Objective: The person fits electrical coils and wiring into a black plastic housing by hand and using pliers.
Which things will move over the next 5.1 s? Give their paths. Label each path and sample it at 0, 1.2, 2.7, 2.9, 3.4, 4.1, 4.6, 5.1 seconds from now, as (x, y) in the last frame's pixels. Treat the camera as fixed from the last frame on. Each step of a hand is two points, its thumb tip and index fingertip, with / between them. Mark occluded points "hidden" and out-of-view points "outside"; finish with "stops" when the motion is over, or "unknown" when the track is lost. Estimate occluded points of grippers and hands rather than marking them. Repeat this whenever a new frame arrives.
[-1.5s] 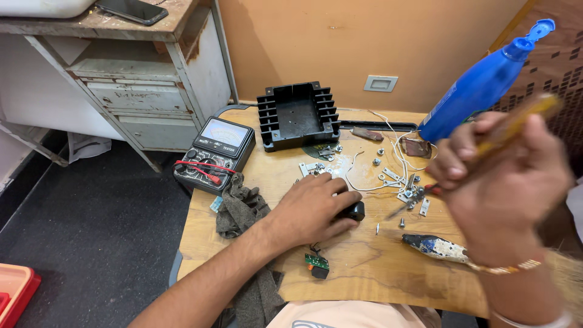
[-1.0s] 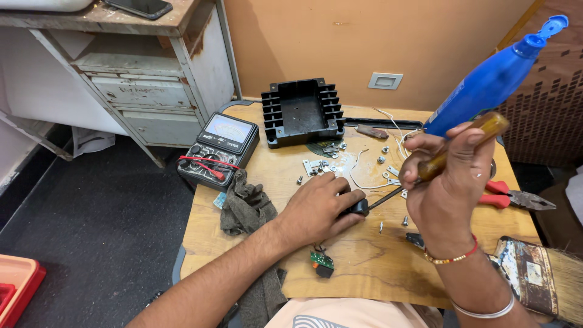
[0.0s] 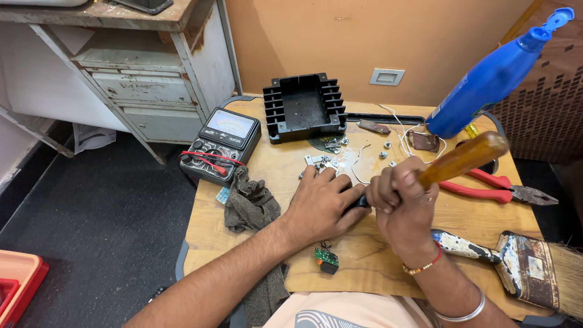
amber-handled screwdriver: (424, 177) (446, 171) (411, 149) (449, 151) (458, 151) (458, 145) (460, 148) (408, 155)
black three-ring plastic cover: hidden hidden hidden hidden (334, 195) (345, 196) (348, 192) (343, 198)
small green circuit board: (327, 260) (327, 260) (327, 260) (327, 260) (325, 230) (342, 237) (349, 234) (348, 233)
left hand: (363, 214)/(361, 192) (368, 211)/(360, 190) (370, 215)/(361, 192) (371, 211)/(365, 187) (347, 167)/(363, 176) (359, 176)/(371, 169) (367, 189)/(366, 167) (380, 208)/(368, 170)
right hand: (410, 173)/(400, 185) (448, 149)/(421, 174) (409, 127)/(397, 156) (464, 126)/(439, 152) (466, 136)/(447, 150) (463, 124)/(441, 142) (467, 129)/(443, 140) (417, 129)/(409, 143)

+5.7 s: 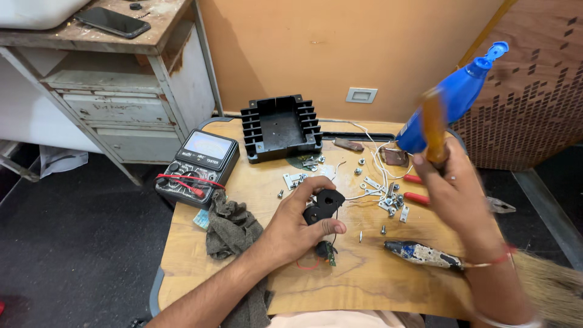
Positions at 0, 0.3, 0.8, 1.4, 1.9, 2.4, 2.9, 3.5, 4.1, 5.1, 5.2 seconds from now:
amber-handled screwdriver: (438, 160) (446, 211) (453, 234) stops
black three-socket coil housing: (320, 210) (318, 207) (321, 216) (313, 219) (311, 220) (307, 215) (313, 216) (313, 229) (301, 233) (308, 232) (310, 232)
black three-ring plastic cover: (317, 212) (314, 210) (317, 216) (305, 221) (314, 240) (325, 244) (316, 257) (304, 262) stops
small green circuit board: (326, 252) (326, 249) (325, 250) (321, 257) (329, 255) hidden hidden (308, 265) stops
copper toroidal coil: hidden hidden hidden hidden (322, 200) (317, 194) (323, 209) (324, 220) (317, 221) (324, 222) (325, 221)
left hand: (348, 228)/(331, 188) (343, 223)/(328, 188) (320, 233)/(333, 187) (308, 189)/(327, 193) (312, 185)/(327, 203) (309, 182)/(324, 196) (320, 203)/(317, 197) (322, 217)/(317, 211) (283, 263)/(289, 226) (275, 252)/(291, 237) (282, 258)/(291, 237)
right hand: (417, 158)/(426, 155) (451, 219)/(444, 202) (471, 241)/(459, 223) (330, 217)/(331, 193) (347, 225)/(344, 222) (358, 239)/(357, 237) (351, 255)/(341, 249) (356, 252)/(352, 248) (329, 235)/(319, 225) (329, 236)/(332, 224) (333, 235)/(339, 223)

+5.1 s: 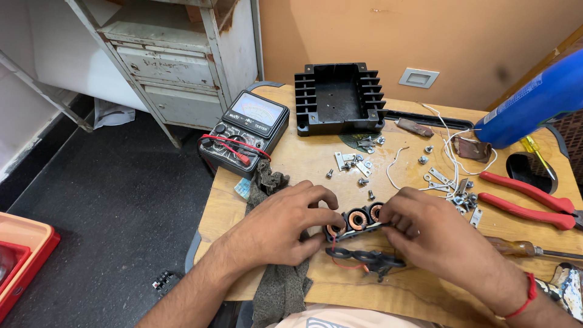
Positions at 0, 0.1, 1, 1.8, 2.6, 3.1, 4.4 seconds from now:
black three-socket coil housing: (358, 221) (359, 222) (361, 221) (367, 224) (367, 221) (363, 208) (366, 206)
copper toroidal coil: (378, 212) (379, 211) (382, 213) (384, 208) (386, 207) (399, 213) (392, 218)
left hand: (319, 239)/(340, 225) (327, 247)/(339, 225) (334, 253)/(347, 212) (359, 258)/(384, 191) (356, 262)/(378, 193) (352, 239)/(365, 184) (352, 244)/(340, 207)
right hand: (381, 229)/(385, 216) (385, 229)/(392, 216) (408, 229)/(390, 210) (405, 223)/(415, 212) (416, 217)/(436, 214) (424, 229)/(449, 222) (395, 216)/(394, 204)

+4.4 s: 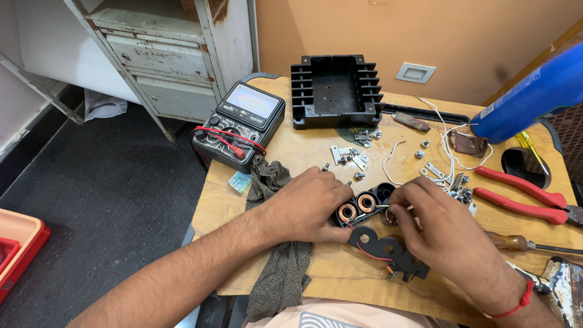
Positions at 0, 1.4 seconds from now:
black three-socket coil housing: (366, 203) (371, 190)
black three-ring plastic cover: (389, 250) (374, 241)
left hand: (352, 242)/(340, 205) (348, 222)/(347, 189)
right hand: (395, 214)/(395, 202) (348, 237)/(364, 223)

